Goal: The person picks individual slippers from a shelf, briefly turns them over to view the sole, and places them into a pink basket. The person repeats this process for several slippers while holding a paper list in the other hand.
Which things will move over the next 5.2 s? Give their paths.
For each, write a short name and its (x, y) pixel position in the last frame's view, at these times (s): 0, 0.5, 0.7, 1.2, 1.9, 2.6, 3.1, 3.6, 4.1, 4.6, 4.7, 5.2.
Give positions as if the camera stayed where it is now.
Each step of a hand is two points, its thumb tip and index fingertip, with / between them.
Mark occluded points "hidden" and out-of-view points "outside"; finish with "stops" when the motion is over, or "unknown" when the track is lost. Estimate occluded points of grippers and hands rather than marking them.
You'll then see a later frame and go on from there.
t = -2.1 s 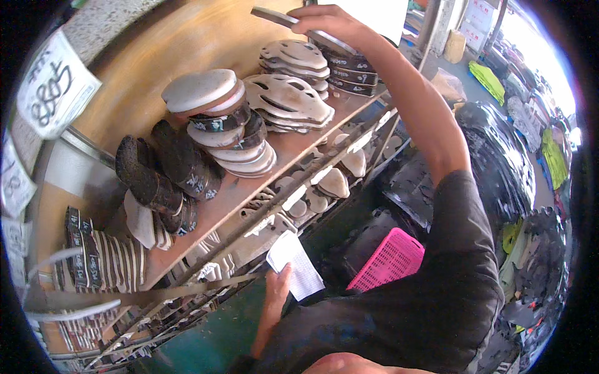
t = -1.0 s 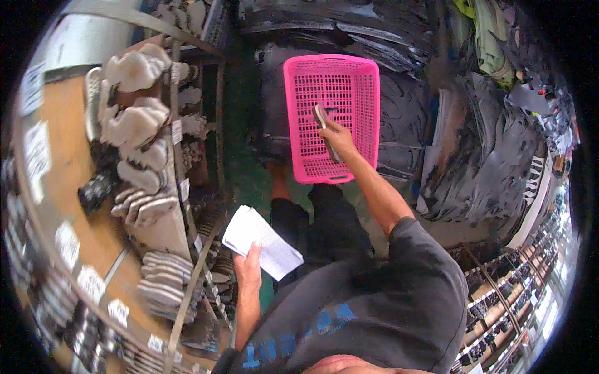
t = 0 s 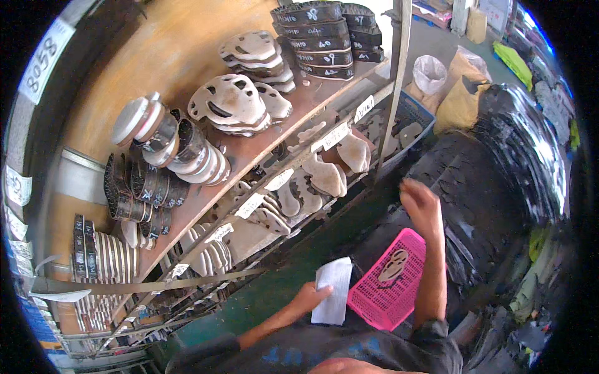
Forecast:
white paper list: (331, 290) (284, 274) (280, 278) (301, 289) (311, 294) (306, 271) (279, 262) (272, 252) (294, 275) (275, 261) (284, 270) (277, 214)
white slotted slipper: (249, 47) (249, 47) (249, 47) (249, 47) (249, 47) (249, 47) (249, 50) (230, 54) (238, 215) (228, 298) (240, 301) (269, 295)
left hand: (330, 288)/(331, 289) (278, 272)/(280, 269) (274, 277)/(277, 275) (298, 289)/(298, 279) (313, 297)/(312, 288) (303, 275)/(304, 273) (275, 266)/(280, 268) (271, 257)/(274, 247) (294, 281)/(300, 271) (270, 258)/(272, 236) (267, 253)/(261, 226) (261, 229)/(281, 220)
right hand: (406, 197)/(407, 184) (224, 33)/(229, 34) (262, 58)/(262, 51) (331, 267)/(325, 266) (324, 290)/(321, 288) (314, 112)/(314, 86) (248, 63)/(254, 31) (262, 81)/(247, 14) (312, 240)/(271, 206) (290, 304)/(239, 298) (293, 309)/(254, 298) (288, 315)/(292, 281)

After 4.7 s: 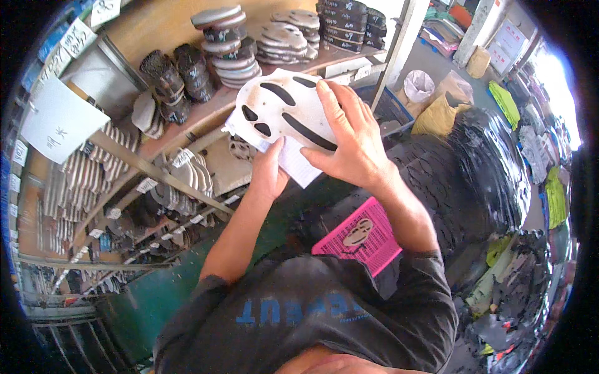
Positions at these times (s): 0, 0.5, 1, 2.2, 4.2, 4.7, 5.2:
white paper list: (288, 159) (284, 126) (283, 159) (311, 163) (290, 188) (289, 231) (289, 232)
white slotted slipper: (290, 109) (281, 161) (284, 187) (313, 184) hidden hidden hidden
left hand: (281, 135)/(278, 121) (266, 138)/(287, 132) (270, 166)/(289, 165) (299, 163)/(312, 165) (291, 188)/(292, 189) (292, 231)/(289, 230) (292, 232)/(288, 231)
right hand: (314, 147)/(321, 80) (289, 192)/(308, 141) (287, 216)/(314, 171) (316, 208)/(342, 172) unknown

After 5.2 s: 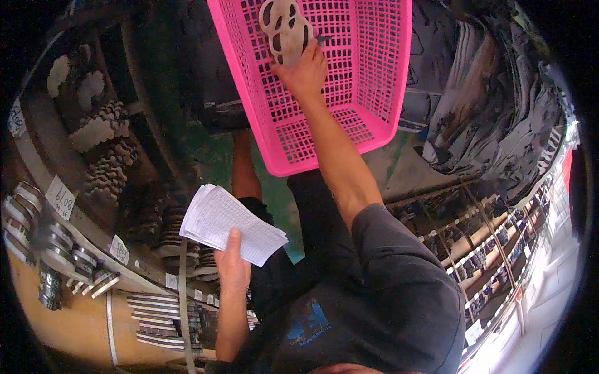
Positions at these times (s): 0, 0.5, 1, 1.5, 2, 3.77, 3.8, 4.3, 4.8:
white paper list: (232, 225) (235, 222) (205, 238) (142, 349) (224, 257) (147, 323) (147, 324) (148, 327) (156, 323)
stained white slotted slipper: (285, 31) (292, 27) (288, 307) outside (315, 113) (278, 40) stops
left hand: (235, 230)/(230, 215) (238, 228)/(233, 212) (207, 235)/(204, 207) (232, 335)/(193, 338) (221, 262)/(223, 240) (152, 336)/(152, 312) (151, 336)/(150, 312) (149, 339)/(145, 314) (158, 334)/(158, 312)
right hand: (273, 67)/(317, 40) (284, 60)/(317, 29) (330, 272)/(369, 216) outside (321, 163)/(342, 97) unknown

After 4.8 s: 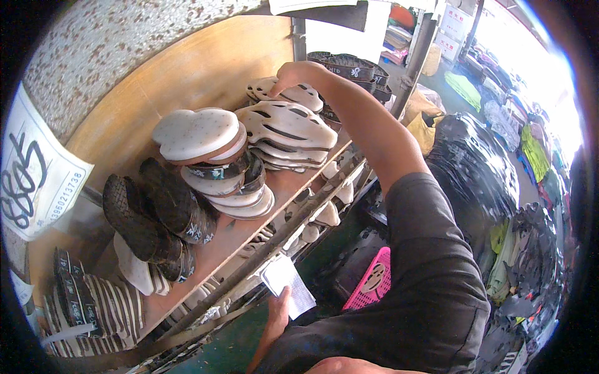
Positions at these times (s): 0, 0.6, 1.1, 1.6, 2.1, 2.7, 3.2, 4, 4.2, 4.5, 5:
white paper list: (287, 285) (291, 282) (310, 230) (355, 247) (352, 264) (343, 254) (337, 255) (330, 229) (334, 243) (343, 257) (337, 258)
white slotted slipper: (285, 93) (286, 78) (359, 227) (370, 287) (382, 303) (392, 295) (364, 288) (356, 262) (375, 247) (380, 152) (275, 118)
left hand: (287, 286)/(288, 286) (292, 283)/(292, 283) (337, 241)/(342, 229) (356, 261)/(366, 247) (366, 282)/(370, 271) (355, 273)/(362, 267) (352, 277)/(354, 265) (354, 261)/(352, 245) (344, 247)/(348, 241) (345, 257)/(350, 259) (340, 257)/(343, 260)
right hand: (271, 98)/(287, 85) (276, 86)/(278, 58) (359, 253)/(372, 198) (366, 311)/(385, 269) (407, 295)/(396, 265) (415, 286)/(402, 259) (376, 306)/(377, 264) (355, 283)/(357, 252) (384, 260)/(371, 229) (391, 169)/(372, 135) (267, 131)/(263, 103)

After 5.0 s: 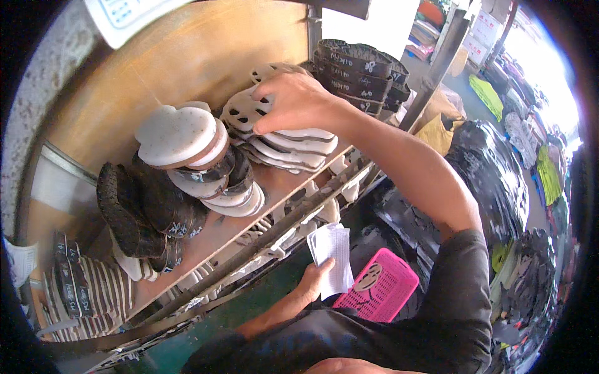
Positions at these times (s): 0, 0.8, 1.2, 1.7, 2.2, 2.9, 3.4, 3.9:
white paper list: (330, 259) (318, 269) (308, 275) (299, 279) (308, 281) (312, 314) (310, 315) (304, 319)
white slotted slipper: (295, 136) (292, 127) (286, 117) (290, 92) hidden hidden hidden hidden
white slotted slipper: (271, 112) (283, 108) (279, 101) (283, 78) hidden hidden hidden hidden
white slotted slipper: hidden (281, 154) (281, 154) (281, 154) (284, 154) (406, 260) (368, 309) (375, 275)
left hand: (333, 259)/(336, 262) (319, 271)/(324, 271) (307, 278)/(313, 277) (300, 280)/(305, 282) (309, 285)/(313, 284) (314, 315)/(311, 314) (315, 316)/(311, 315) (307, 320)/(302, 327)
right hand: (261, 127)/(262, 94) (278, 126)/(260, 85) (272, 113)/(257, 69) (268, 80)/(269, 50) (260, 150)/(275, 128) (405, 274)/(404, 242) (364, 307)/(370, 303) (368, 276)/(377, 273)

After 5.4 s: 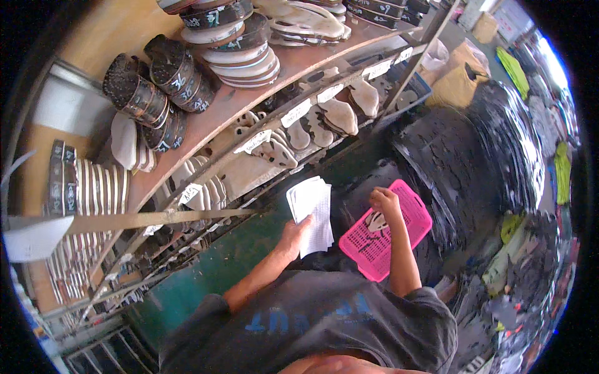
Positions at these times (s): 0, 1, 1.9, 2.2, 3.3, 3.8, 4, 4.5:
white paper list: (311, 215) (274, 207) (292, 206) (278, 213) (295, 216) (297, 215) (300, 214) (303, 216)
white cut-out slipper with dark underside: (299, 16) hidden (331, 71) (342, 77) (401, 136) (395, 143) (397, 146) (403, 148)
left hand: (310, 218)/(314, 220) (272, 209)/(278, 208) (293, 211)/(295, 205) (280, 216)/(280, 206) (299, 221)/(296, 212) (301, 219)/(298, 212) (302, 218)/(301, 213) (305, 219)/(305, 214)
right hand: (375, 187)/(373, 190) (298, 18)/(305, 14) (328, 131)/(361, 53) (339, 133)/(371, 58) (433, 144)/(382, 117) (427, 152)/(378, 132) (429, 154)/(380, 137) (431, 156)/(391, 133)

